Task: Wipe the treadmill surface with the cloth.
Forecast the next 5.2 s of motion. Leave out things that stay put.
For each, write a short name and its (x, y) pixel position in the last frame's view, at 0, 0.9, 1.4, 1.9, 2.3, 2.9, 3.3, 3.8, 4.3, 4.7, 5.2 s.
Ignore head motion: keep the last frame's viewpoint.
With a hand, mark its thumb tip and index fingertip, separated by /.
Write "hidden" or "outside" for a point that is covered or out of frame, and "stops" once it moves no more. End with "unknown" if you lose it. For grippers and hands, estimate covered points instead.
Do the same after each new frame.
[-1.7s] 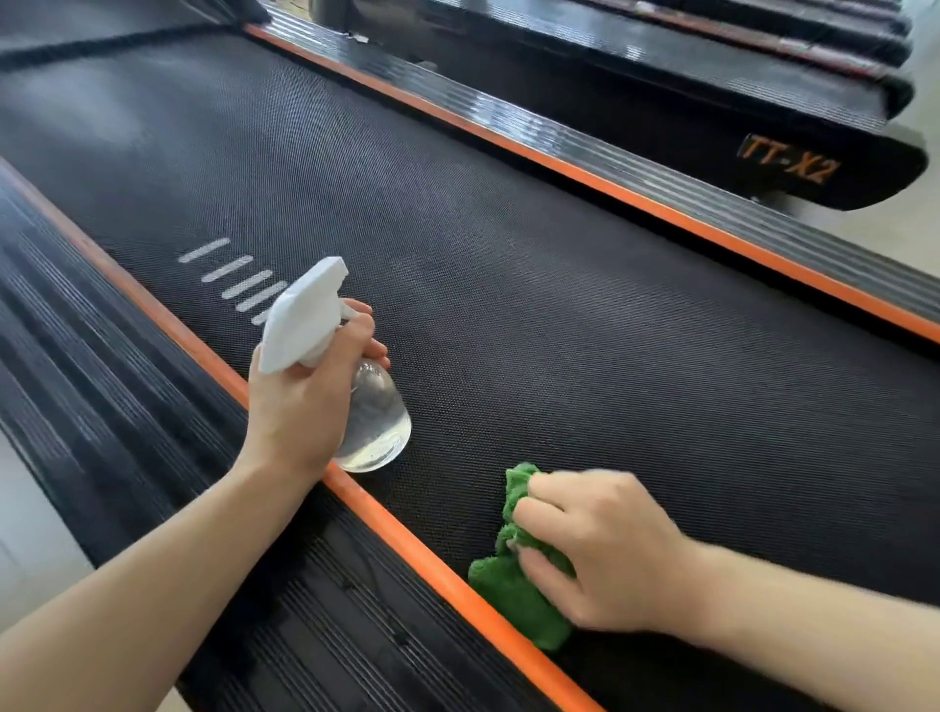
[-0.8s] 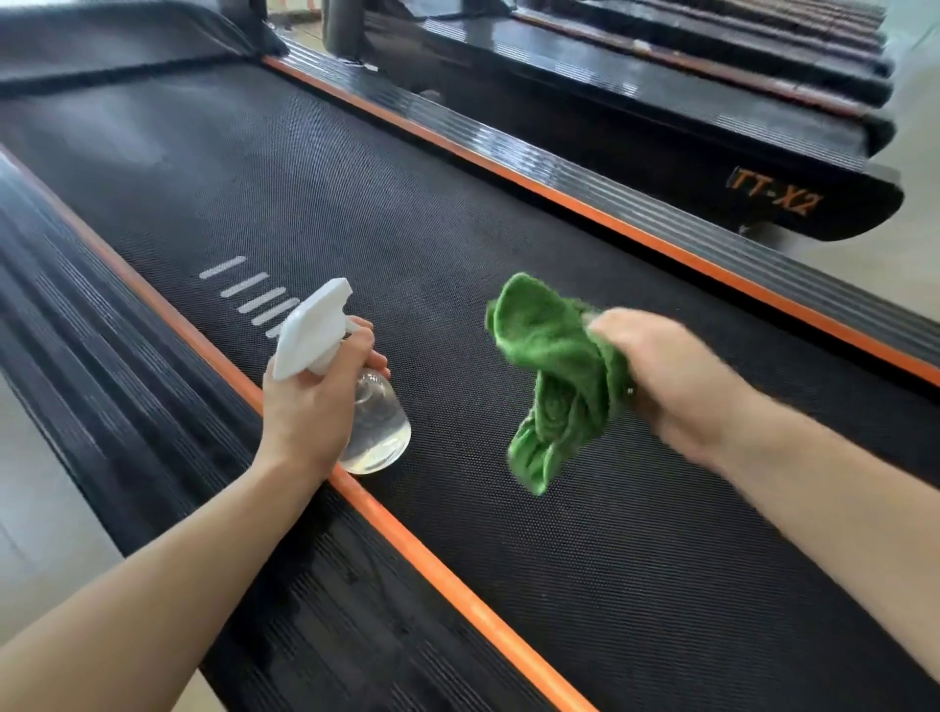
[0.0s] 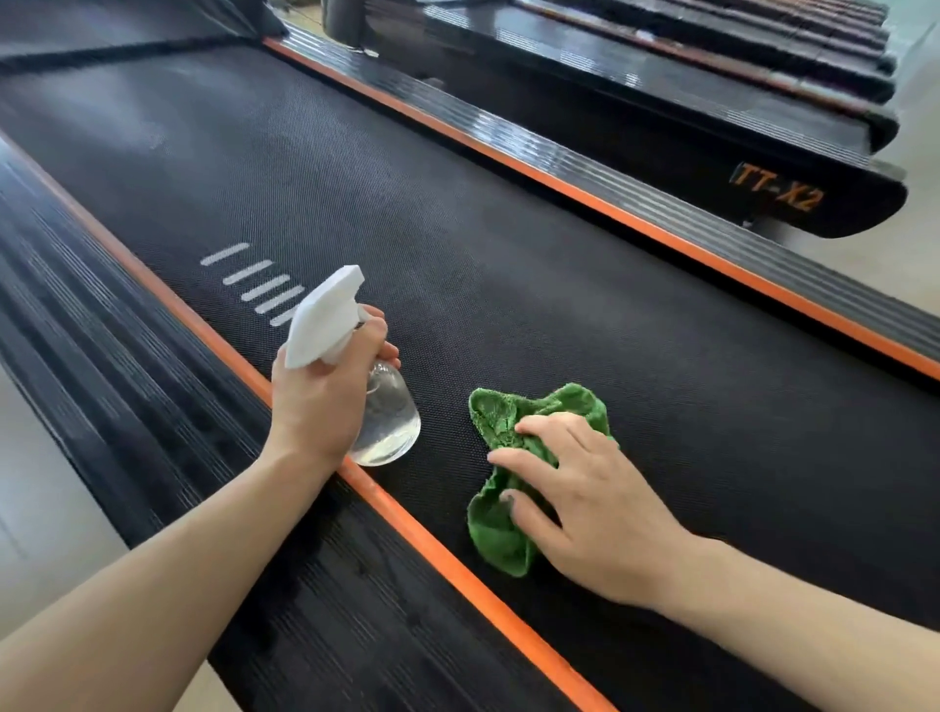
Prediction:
clear spray bottle with white trigger: (360, 371) (362, 371) (293, 345) (216, 355) (268, 317) (283, 278) (243, 269) (225, 250) (223, 251) (223, 249) (239, 270)
green cloth: (526, 462) (550, 505) (440, 305) (427, 406) (415, 325) (409, 390) (399, 238) (396, 258) (344, 358) (387, 262) (335, 297)
left hand: (373, 321)/(380, 319) (376, 321)/(381, 325) (311, 266)/(317, 276) (246, 279)/(262, 306) (309, 255)/(311, 278) (321, 223)/(311, 248) (260, 234)/(268, 239) (239, 212)/(253, 223) (234, 214)/(243, 221) (232, 212)/(244, 217) (249, 226)/(258, 246)
right hand: (515, 487)/(500, 454) (532, 543)/(537, 522) (401, 307)/(417, 303) (409, 444)/(423, 416) (397, 318)/(419, 315) (388, 398)/(408, 388) (383, 233)/(402, 238) (385, 247)/(407, 258) (326, 365)/(351, 365) (373, 255)/(392, 265) (323, 292)/(345, 295)

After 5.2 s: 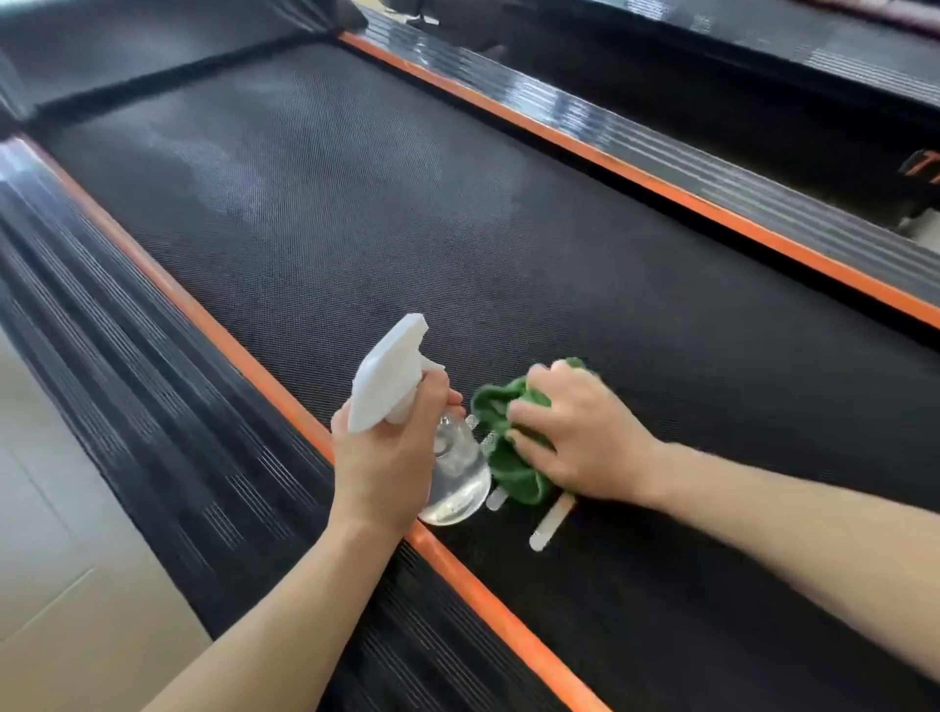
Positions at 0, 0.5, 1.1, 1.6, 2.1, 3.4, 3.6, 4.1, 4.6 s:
clear spray bottle with white trigger: (427, 429) (427, 430) (415, 426) (335, 363) (330, 364) (336, 518) stops
green cloth: (519, 429) (546, 507) (452, 307) (476, 422) (432, 382) (563, 549) (455, 384) (549, 545) (522, 503)
left hand: (436, 371)/(443, 390) (431, 372)/(444, 391) (418, 354)/(424, 359) (338, 296)/(351, 315) (322, 300)/(339, 324) (402, 440)/(402, 482) (394, 432)/(398, 475) (381, 426)/(391, 466) (386, 431)/(397, 469)
right hand: (507, 426)/(527, 422) (527, 518)/(547, 510) (427, 323)/(442, 318) (465, 421)/(487, 418) (419, 390)/(438, 386) (542, 556)/(563, 547) (439, 372)/(458, 369) (536, 567)/(566, 562) (508, 509)/(531, 507)

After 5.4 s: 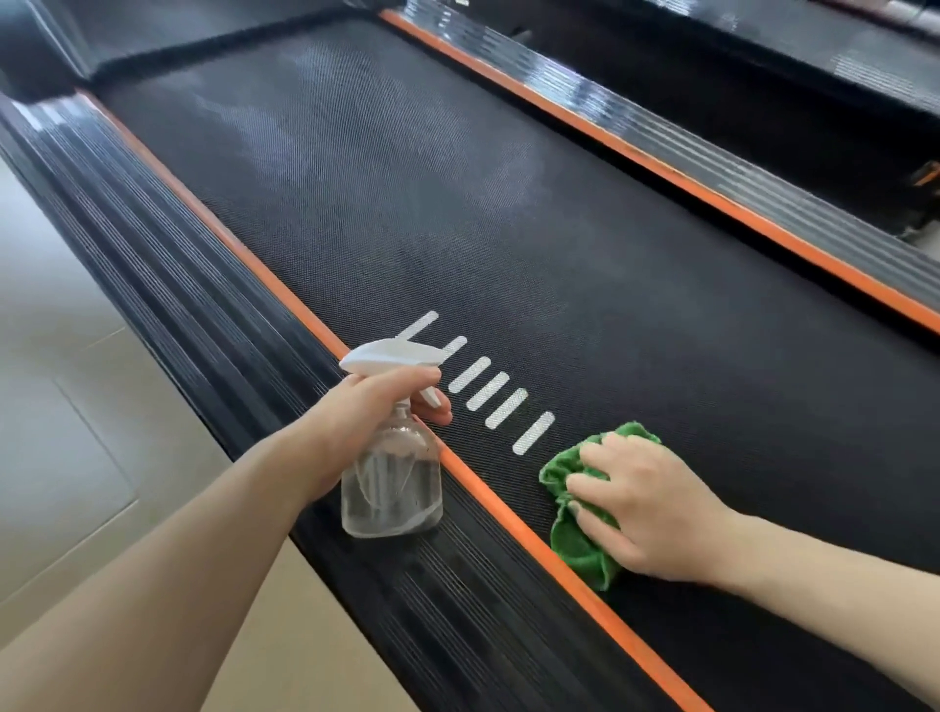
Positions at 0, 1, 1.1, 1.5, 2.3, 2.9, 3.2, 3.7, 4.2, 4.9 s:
clear spray bottle with white trigger: (392, 443) (360, 422) (320, 413) (318, 416) (315, 414) (287, 402) (231, 283) (240, 243) (209, 221) (272, 195)
green cloth: (587, 496) (394, 302) (397, 322) (483, 429) (468, 416) (394, 344) (331, 196) (337, 218) (356, 286) (420, 258)
left hand: (443, 372)/(445, 411) (367, 335)/(382, 363) (333, 328)/(347, 359) (333, 334)/(348, 367) (331, 333)/(344, 364) (313, 324)/(325, 352) (255, 206)/(272, 240) (281, 193)/(283, 208) (278, 157)/(272, 197) (309, 125)/(313, 159)
right hand: (573, 499)/(597, 501) (376, 291)/(395, 292) (385, 316)/(403, 317) (465, 432)/(486, 427) (452, 428)/(465, 415) (388, 339)/(410, 339) (335, 179)/(357, 189) (326, 230)/(345, 232) (349, 287)/(368, 286) (413, 252)/(430, 255)

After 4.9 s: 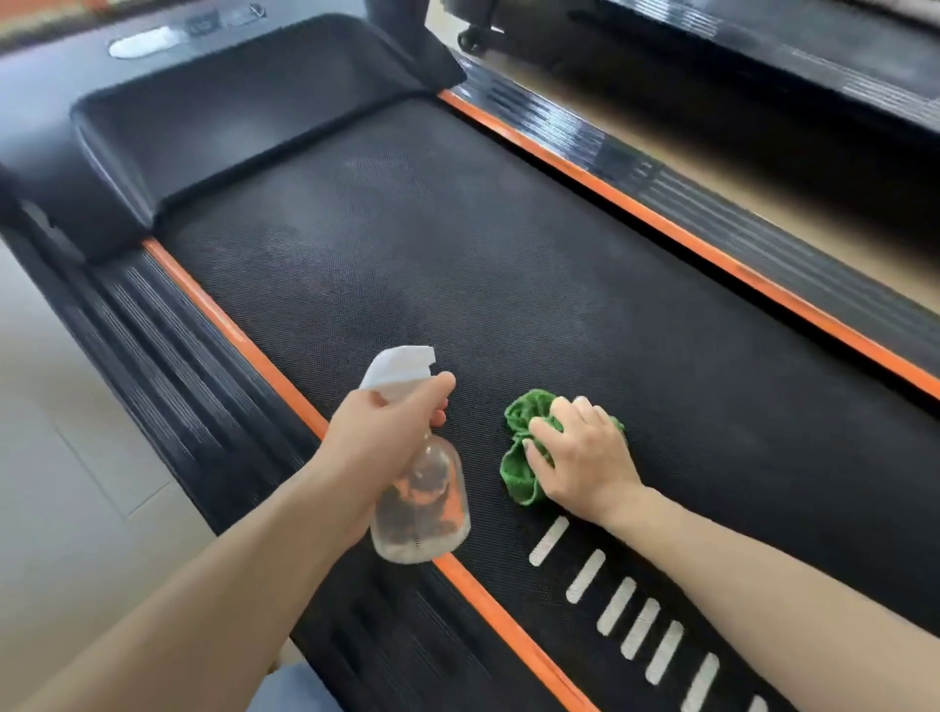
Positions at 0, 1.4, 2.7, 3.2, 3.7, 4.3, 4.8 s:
clear spray bottle with white trigger: (416, 462) (390, 443) (478, 451) (516, 457) (480, 451) (534, 496) (528, 502)
green cloth: (536, 440) (482, 514) (540, 395) (615, 602) (562, 332) (678, 404) (591, 541)
left hand: (450, 373)/(452, 404) (436, 355)/(433, 388) (533, 369)/(522, 400) (570, 383)/(561, 419) (539, 373)/(526, 399) (610, 426)/(596, 457) (605, 429)/(595, 454)
right hand: (530, 436)/(546, 435) (471, 522)/(494, 517) (541, 397)/(556, 405) (614, 601)/(632, 594) (562, 318)/(573, 319) (678, 397)/(688, 402) (581, 553)/(597, 548)

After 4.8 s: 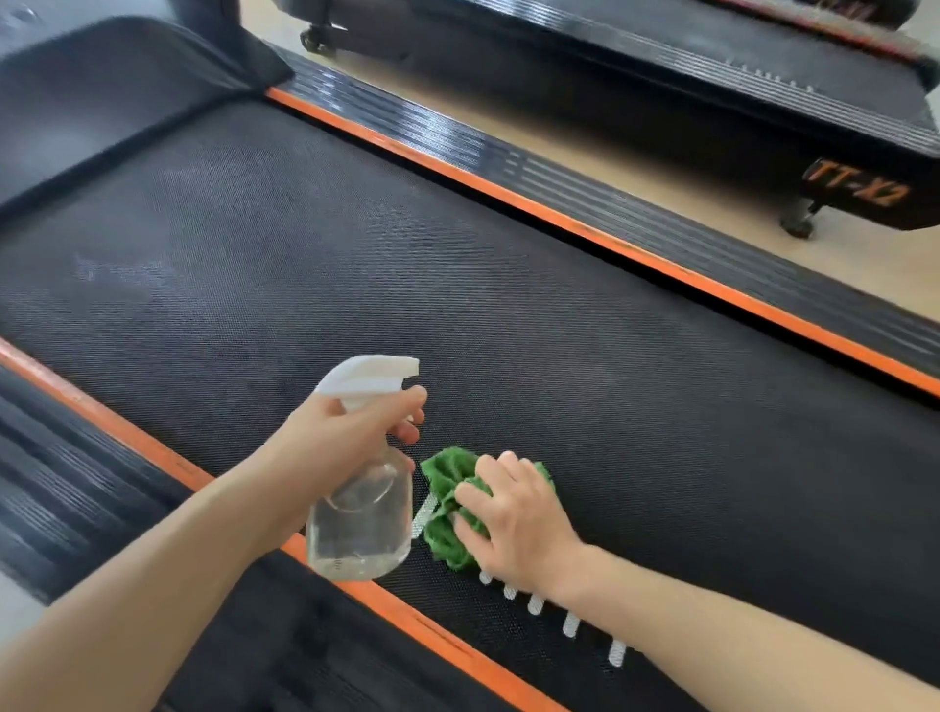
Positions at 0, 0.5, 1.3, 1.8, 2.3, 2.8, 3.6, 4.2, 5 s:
clear spray bottle with white trigger: (363, 474) (337, 467) (353, 449) (267, 416) (202, 421) (107, 462) (61, 489) (27, 477) (10, 506)
green cloth: (464, 501) (441, 417) (499, 494) (440, 369) (351, 417) (307, 293) (278, 325) (267, 367) (209, 390)
left hand: (426, 386)/(426, 414) (398, 378)/(398, 405) (414, 363)/(413, 395) (305, 328)/(305, 371) (237, 318)/(232, 334) (155, 341)/(163, 379) (58, 370)/(92, 423) (16, 364)/(48, 418) (17, 385)/(41, 445)
right hand: (456, 514)/(471, 506) (436, 415)/(450, 415) (497, 498)/(512, 497) (441, 363)/(455, 370) (349, 424)/(365, 420) (297, 279)/(317, 287) (264, 316)/(287, 321) (262, 358)/(285, 355) (198, 377)/(219, 373)

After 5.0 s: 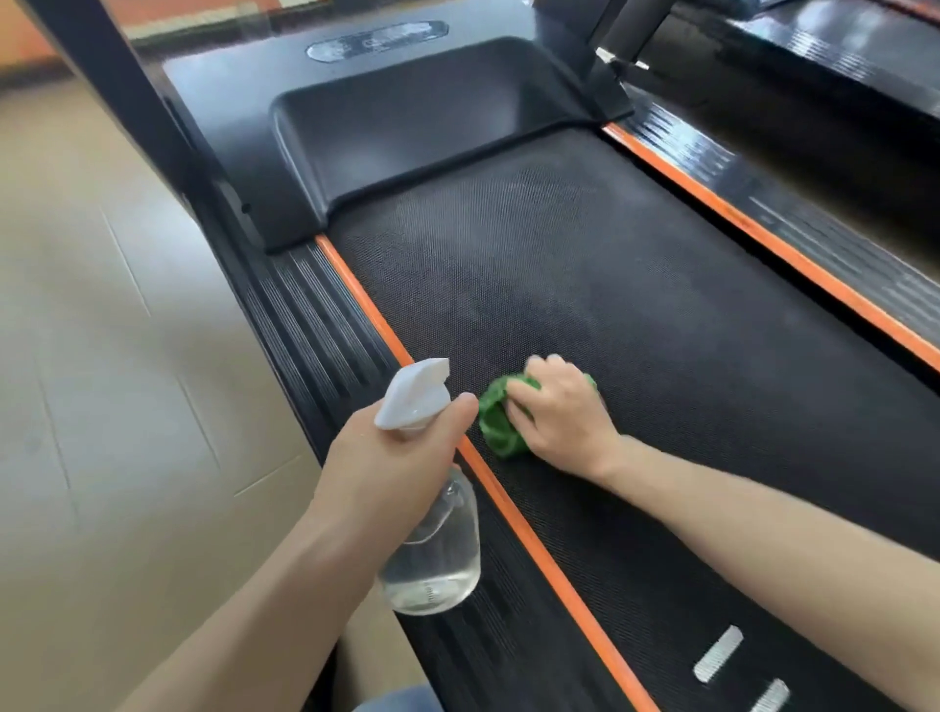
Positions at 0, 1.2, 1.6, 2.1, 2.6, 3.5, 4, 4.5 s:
clear spray bottle with white trigger: (427, 496) (417, 480) (407, 487) (397, 484) (376, 433) (369, 315) (370, 310) (350, 310)
green cloth: (514, 411) (502, 444) (526, 467) (584, 526) (580, 524) (526, 453) (434, 318) (438, 339)
left hand: (472, 391)/(445, 440) (452, 373)/(441, 413) (442, 385)/(430, 424) (428, 374)/(424, 422) (401, 349)/(396, 386) (387, 270)/(393, 284) (388, 276)/(391, 278) (355, 255)/(380, 284)
right hand: (511, 396)/(526, 398) (504, 454)/(518, 455) (517, 446)/(536, 449) (589, 527)/(602, 525) (584, 518)/(597, 518) (528, 443)/(543, 453) (431, 322)/(446, 324) (439, 323)/(452, 325)

